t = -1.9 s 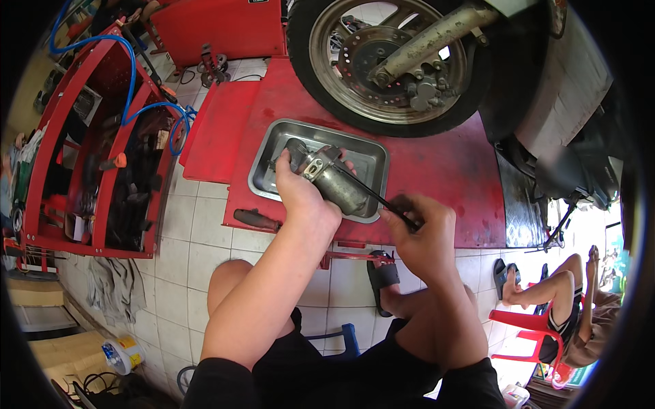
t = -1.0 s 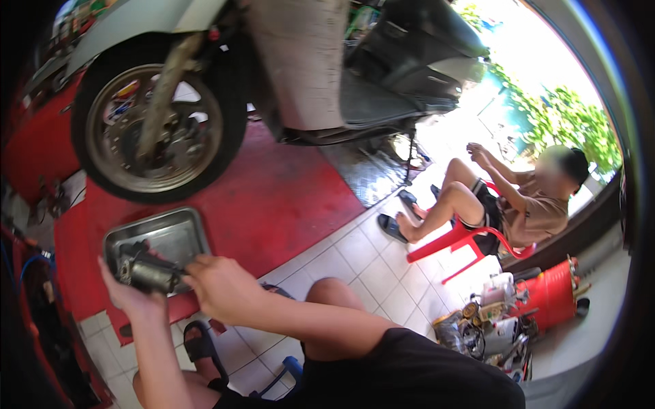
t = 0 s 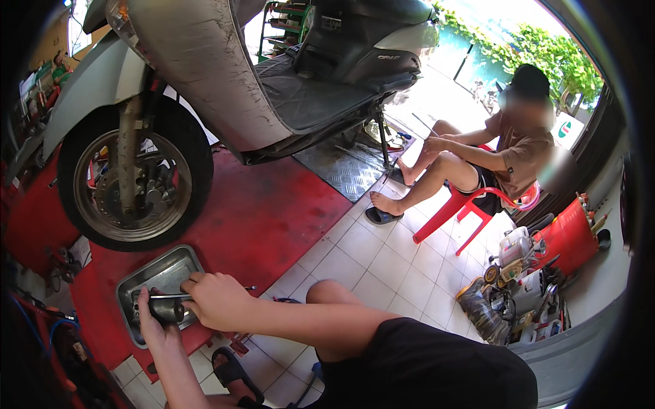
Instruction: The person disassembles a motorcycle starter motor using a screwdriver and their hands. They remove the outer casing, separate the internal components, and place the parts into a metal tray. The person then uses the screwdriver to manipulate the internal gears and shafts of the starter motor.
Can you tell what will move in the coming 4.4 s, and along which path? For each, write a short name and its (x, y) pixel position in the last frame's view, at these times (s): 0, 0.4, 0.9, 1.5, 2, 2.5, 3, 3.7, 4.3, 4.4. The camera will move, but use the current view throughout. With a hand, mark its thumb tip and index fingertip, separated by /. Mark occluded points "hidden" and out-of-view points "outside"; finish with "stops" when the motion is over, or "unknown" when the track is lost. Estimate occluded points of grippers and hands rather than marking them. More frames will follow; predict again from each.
silver starter motor: (164, 308) (149, 309) (147, 312) (145, 305) (142, 309) (173, 306) (185, 295) (192, 281) stops
long black screwdriver: (182, 297) (179, 292) (177, 302) (187, 291) (197, 285) (226, 251) (222, 254) (221, 266) (206, 283) (207, 283)
left hand: (141, 287)/(144, 287) (127, 289)/(130, 290) (120, 290)/(126, 289) (126, 288)/(135, 281) (142, 287)/(126, 278) (157, 283)/(157, 284) (190, 276)/(167, 274) (124, 307)/(117, 315) (135, 333)/(129, 337) (138, 334)/(129, 337)
right hand: (189, 305)/(194, 294) (193, 294)/(197, 288) (192, 302)/(193, 299) (204, 295)/(197, 288) (213, 287)/(208, 280) (238, 252)/(235, 248) (237, 255)/(233, 251) (232, 278)/(249, 272) (212, 294)/(222, 281) (215, 294)/(225, 281)

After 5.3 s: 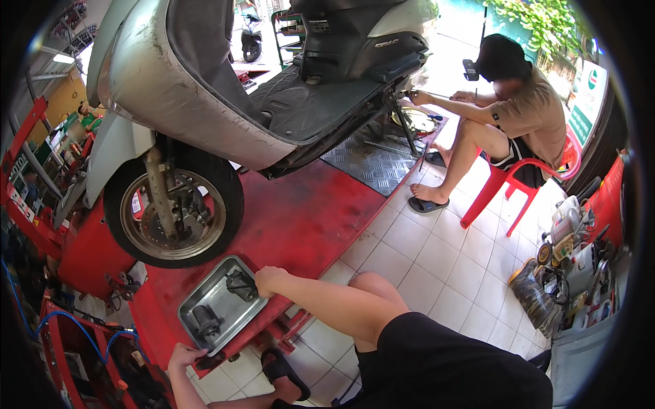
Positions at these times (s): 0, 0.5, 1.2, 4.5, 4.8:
long black screwdriver: (249, 288) (232, 298) (238, 267) (449, 201) (236, 231)
left hand: (206, 351)/(199, 354) (199, 334)/(182, 323) (174, 301)/(169, 294) unknown
right hand: (267, 290)/(266, 286) (248, 296)/(246, 290) (245, 276)/(251, 267) (554, 158)/(547, 153) (243, 236)/(238, 236)

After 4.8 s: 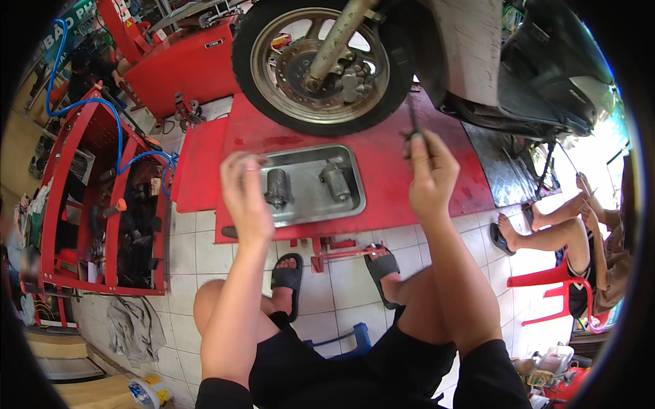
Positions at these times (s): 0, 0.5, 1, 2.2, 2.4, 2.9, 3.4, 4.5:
dark grey starter motor: (277, 189) (279, 193) (275, 191) (270, 142) (303, 154) (307, 156) (322, 157) (315, 190)
long black screwdriver: (414, 128) (340, 133) (328, 143) (324, 147) (333, 150) (344, 145) (356, 143) (317, 156)
left hand: (246, 161)/(260, 155) (283, 179)/(257, 187) (287, 189)/(263, 182) (265, 144)/(252, 118) (323, 172)/(269, 114) (329, 173)/(285, 118) (294, 152)/(272, 117) (288, 142)/(327, 163)
right hand: (419, 137)/(409, 133) (357, 143)/(354, 142) (353, 154)/(351, 149) (319, 164)/(310, 185) (328, 168)/(329, 191) (332, 169)/(334, 189) (340, 161)/(334, 179) (338, 166)/(339, 152)

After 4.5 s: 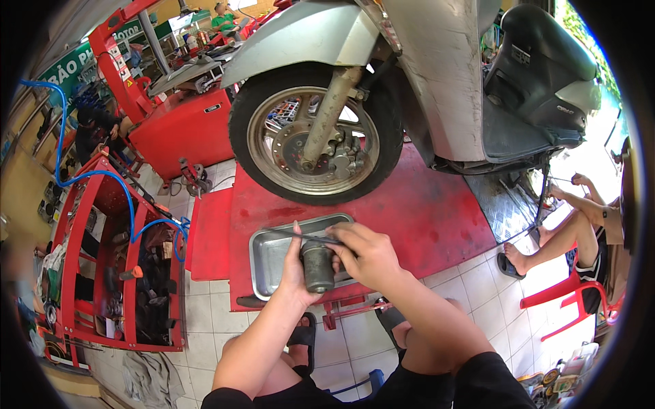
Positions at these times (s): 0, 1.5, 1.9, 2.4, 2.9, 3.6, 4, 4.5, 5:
dark grey starter motor: (317, 266) (274, 243) (275, 244) (277, 240) (280, 252) (280, 259) stops
long black screwdriver: (315, 239) (309, 264) (310, 264) (310, 261) (310, 286) (301, 305) (297, 300) stops
left hand: (288, 224)/(326, 239) (245, 213)/(271, 221) (245, 212)/(272, 220) (249, 209)/(271, 218) (267, 214)/(277, 230) (272, 222)/(280, 238) (266, 224)/(279, 241) stops
right hand: (335, 247)/(335, 233) (320, 272)/(317, 284) (319, 271)/(314, 285) (318, 275)/(315, 286) (309, 304)/(306, 303) (294, 300)/(293, 296) (293, 303)/(290, 294) (291, 303)/(290, 302) (294, 302)/(296, 300)

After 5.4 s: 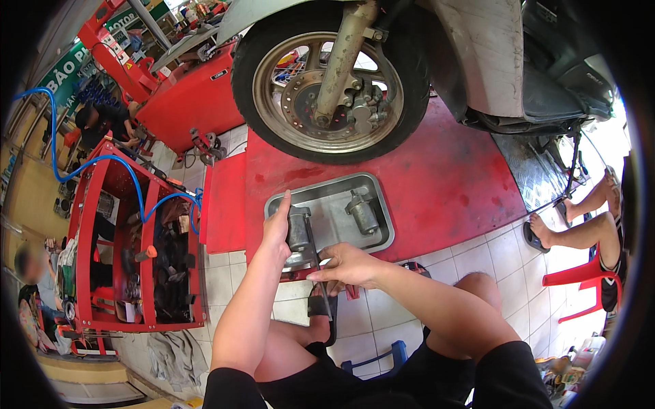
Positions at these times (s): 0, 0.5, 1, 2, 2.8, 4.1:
long black screwdriver: (319, 271) (321, 267) (323, 265) (323, 265) (325, 269) (314, 247)
left hand: (288, 191)/(299, 208) (288, 191)/(300, 207) (285, 191)/(297, 204) (289, 190)/(301, 208) (287, 197)/(296, 216) (295, 210)/(282, 217)
right hand: (311, 272)/(313, 269) (317, 271)/(313, 265) (308, 266)/(312, 269) (320, 274)/(317, 270) (317, 276)/(317, 273) (322, 261)/(322, 263)

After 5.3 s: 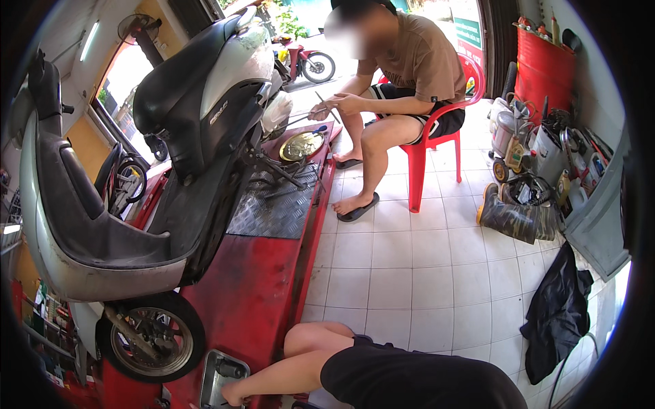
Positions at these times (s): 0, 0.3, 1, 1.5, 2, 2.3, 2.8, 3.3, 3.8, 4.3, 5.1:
long black screwdriver: hidden hidden hidden outside outside outside (241, 406) outside outside (221, 401) (206, 390)
left hand: (193, 406)/outside outside outside outside outside outside outside outside outside outside outside
right hand: (240, 406)/(242, 408) outside/(239, 408) (246, 403)/(246, 401) (245, 408)/(248, 408) outside outside (251, 401)/(249, 400) (251, 406)/(250, 404) outside/(253, 408) (230, 404)/(230, 396) outside/(217, 408)

